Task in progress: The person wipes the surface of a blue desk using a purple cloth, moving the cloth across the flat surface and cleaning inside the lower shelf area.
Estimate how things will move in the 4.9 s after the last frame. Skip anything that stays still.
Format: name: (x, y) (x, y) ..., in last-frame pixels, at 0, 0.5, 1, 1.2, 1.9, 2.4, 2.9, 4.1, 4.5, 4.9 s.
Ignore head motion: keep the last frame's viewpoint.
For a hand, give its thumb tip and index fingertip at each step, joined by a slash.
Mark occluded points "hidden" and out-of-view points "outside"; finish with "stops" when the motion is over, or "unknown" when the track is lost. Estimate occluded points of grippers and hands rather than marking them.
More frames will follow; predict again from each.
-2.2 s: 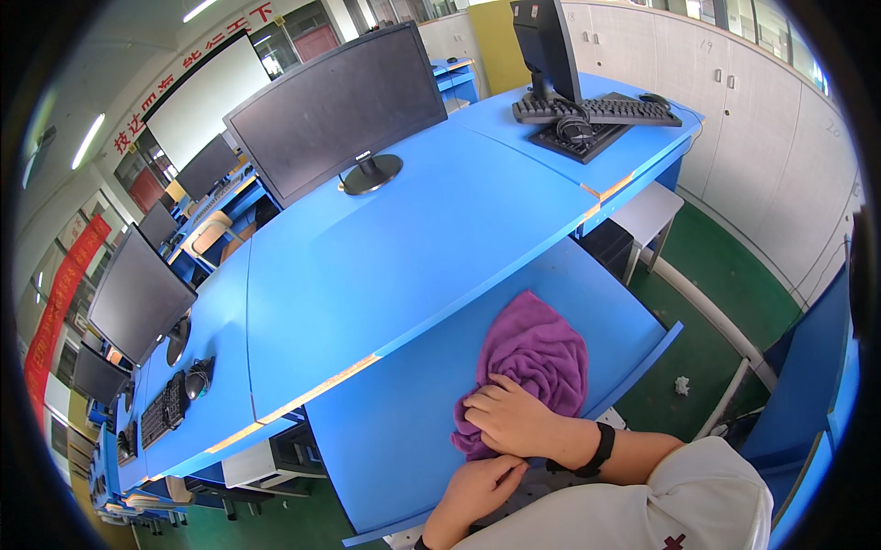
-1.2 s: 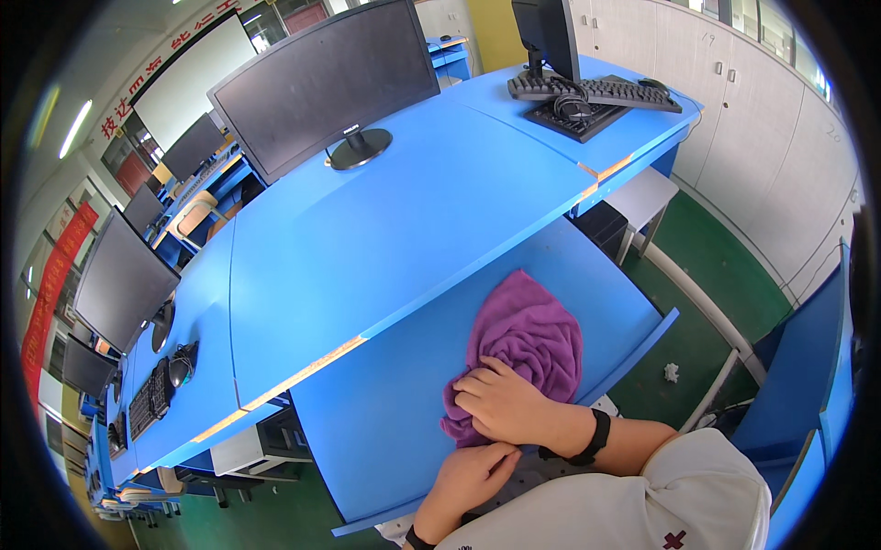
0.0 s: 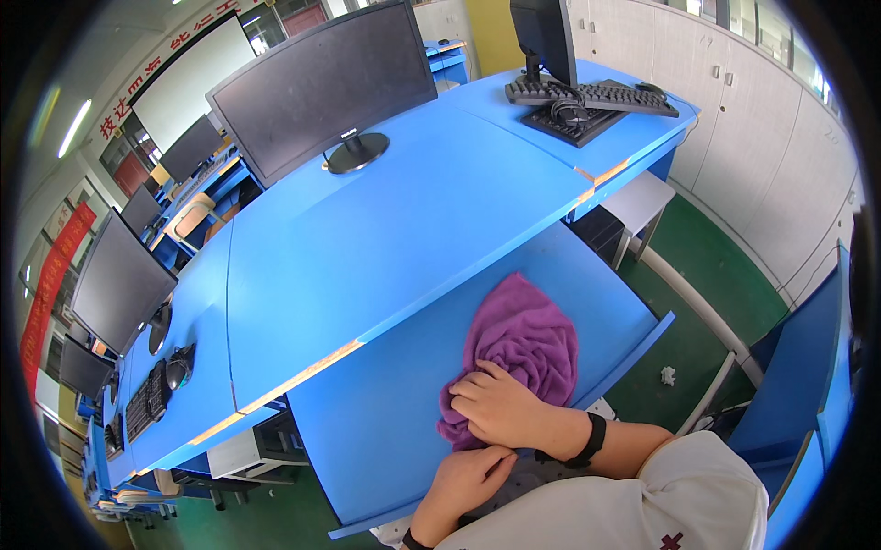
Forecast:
purple cloth: (513, 352) (511, 352) (523, 355) (554, 346) (587, 333) (583, 332) stops
left hand: (513, 460)/(511, 454) (513, 463)/(510, 455) (515, 465)/(511, 460) (517, 468)/(515, 462) (525, 478)/(521, 452) (521, 479)/(524, 460) stops
right hand: (473, 417)/(462, 407) (471, 419)/(453, 402) (502, 423)/(480, 402) (552, 390)/(539, 367) (562, 307)/(549, 280) (549, 307)/(534, 275) (544, 301)/(529, 267) (581, 322)/(552, 291) stops

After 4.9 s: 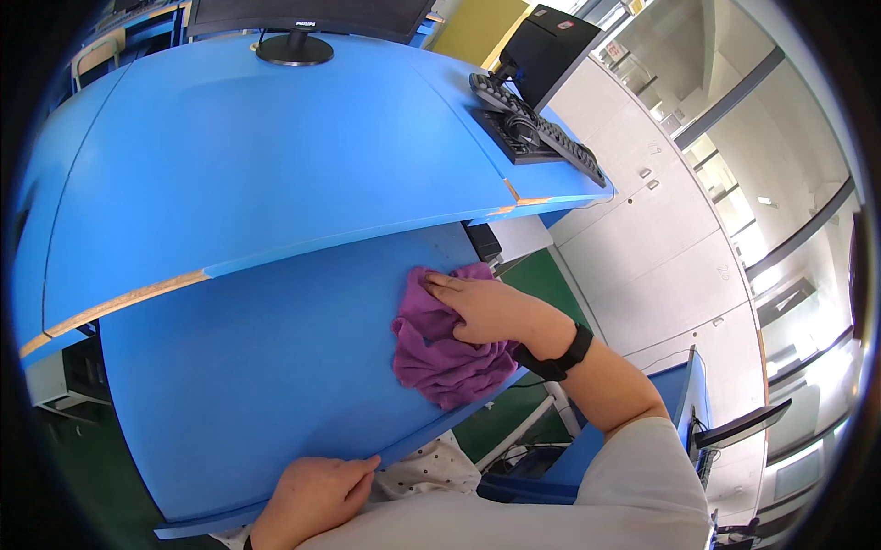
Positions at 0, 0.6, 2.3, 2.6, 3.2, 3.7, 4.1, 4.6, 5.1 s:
purple cloth: (447, 341) (452, 339) (486, 319) (478, 336) (446, 351) (443, 345) (401, 364) (268, 379) (275, 369)
left hand: (368, 479)/(372, 467) (365, 480)/(375, 467) (369, 480)/(373, 468) (363, 478)/(367, 467) (345, 470)/(347, 465) (351, 460)/(365, 433) (312, 462)/(299, 426) (177, 470)/(160, 443) (220, 376)/(182, 326)
right hand: (459, 327)/(432, 286) (459, 310)/(434, 270) (484, 388)/(478, 373) (439, 423)/(430, 408) (385, 435)/(385, 423) (419, 388)/(435, 399) (422, 395)/(435, 403) (414, 394)/(430, 405) (411, 393)/(427, 408)

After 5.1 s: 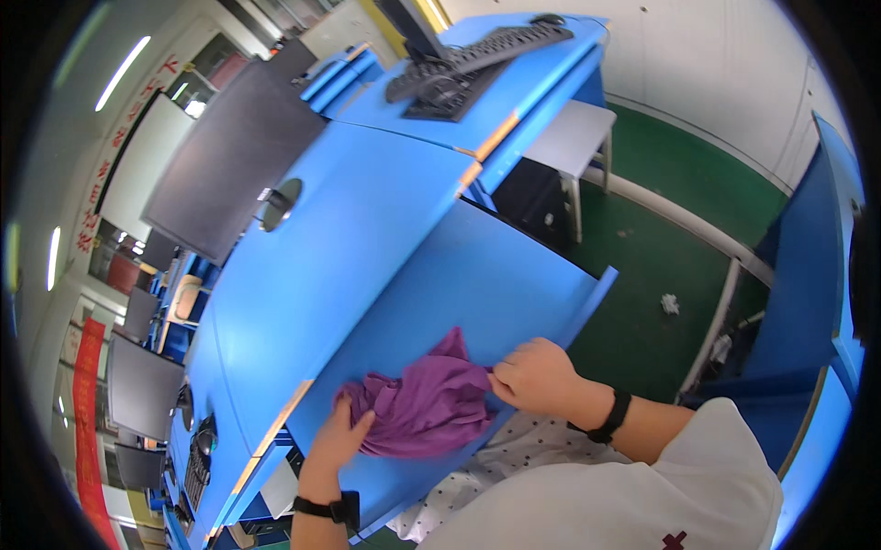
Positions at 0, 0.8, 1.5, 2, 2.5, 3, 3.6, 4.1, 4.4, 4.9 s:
purple cloth: (424, 403) (450, 352) (460, 369) (454, 369) (445, 373) (450, 345) (456, 346) (462, 353) (461, 349) (460, 341)
left hand: (377, 426)/(350, 407) (435, 282)/(425, 252) (456, 330)/(459, 289) (459, 313)/(445, 278) (440, 325)/(438, 296) (451, 278)/(438, 255) (467, 284)/(462, 260) (467, 291)/(464, 270) (462, 272)/(457, 258) (458, 255)/(449, 245)
right hand: (504, 381)/(524, 387) (496, 391)/(512, 393) (498, 389)/(516, 394) (499, 391)/(518, 396) (496, 391)/(516, 394) (496, 394)/(513, 396) (494, 394)/(511, 396) (497, 398)/(511, 397) (496, 396)/(509, 395) (496, 387)/(515, 391)

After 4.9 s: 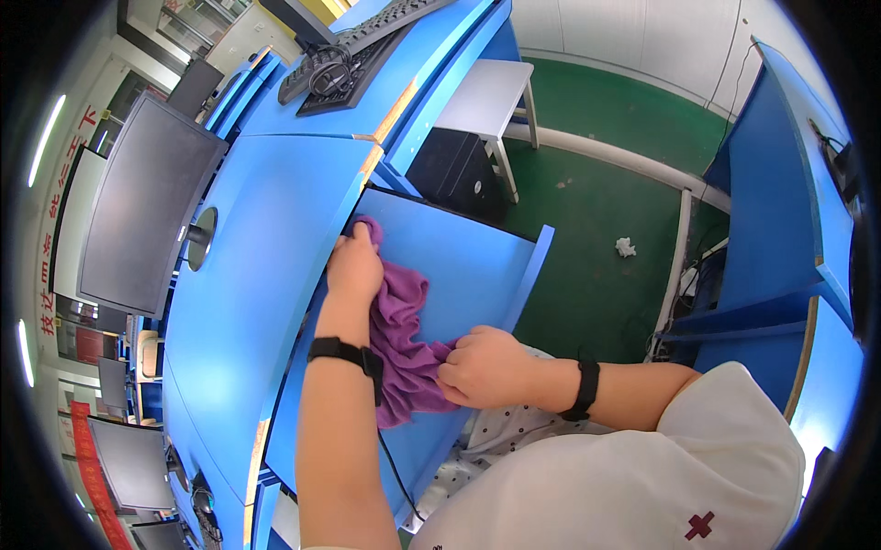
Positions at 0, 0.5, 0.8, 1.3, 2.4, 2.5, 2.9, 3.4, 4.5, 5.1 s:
purple cloth: (399, 337) (399, 323) (409, 321) (409, 352) (396, 345) (396, 343) (399, 349) (406, 359) (427, 348) (421, 351)
left hand: (374, 247)/(362, 238) (361, 229)/(347, 215) (368, 237)/(361, 224) (398, 298)/(389, 286) (373, 267)/(368, 247) (369, 268)/(363, 249) (377, 271)/(375, 253) (395, 287)/(400, 273) (419, 271)/(424, 263) (416, 276)/(425, 267)

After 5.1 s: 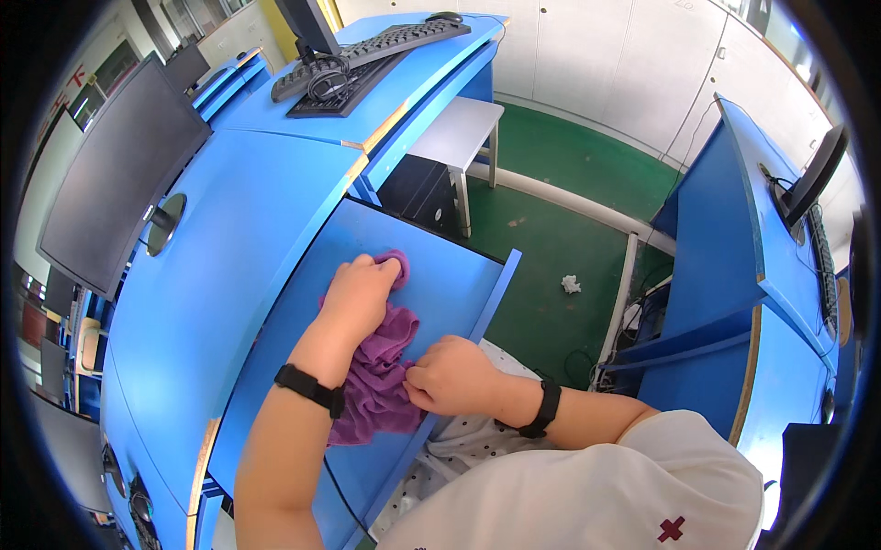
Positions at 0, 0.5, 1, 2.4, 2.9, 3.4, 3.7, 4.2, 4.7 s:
left hand: (379, 286)/(388, 278) (377, 270)/(387, 259) (357, 262)/(362, 253) (350, 271)/(353, 261) stops

